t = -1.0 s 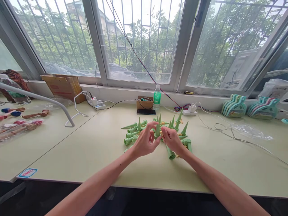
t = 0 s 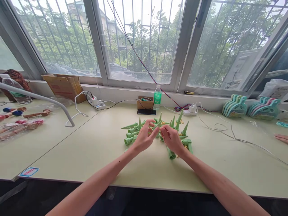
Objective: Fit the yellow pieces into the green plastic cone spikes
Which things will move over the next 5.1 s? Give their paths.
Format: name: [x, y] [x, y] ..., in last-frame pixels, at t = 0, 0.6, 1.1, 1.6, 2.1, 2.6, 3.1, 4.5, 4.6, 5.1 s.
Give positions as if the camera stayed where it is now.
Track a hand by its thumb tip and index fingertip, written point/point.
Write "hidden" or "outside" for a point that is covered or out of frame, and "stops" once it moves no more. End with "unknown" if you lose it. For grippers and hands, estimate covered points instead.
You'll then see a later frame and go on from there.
green plastic cone spike with yellow valve: [157, 127] [157, 130] [158, 130] [158, 129] [159, 129] [158, 132] stops
left hand: [159, 128]/[156, 123] [158, 125]/[156, 128] [162, 133]/[159, 126] [160, 136]/[160, 126] [155, 127]/[154, 122] [156, 125]/[157, 126] [159, 129]/[156, 124] [156, 125]/[156, 130] [158, 125]/[157, 129] [161, 133]/[157, 125]

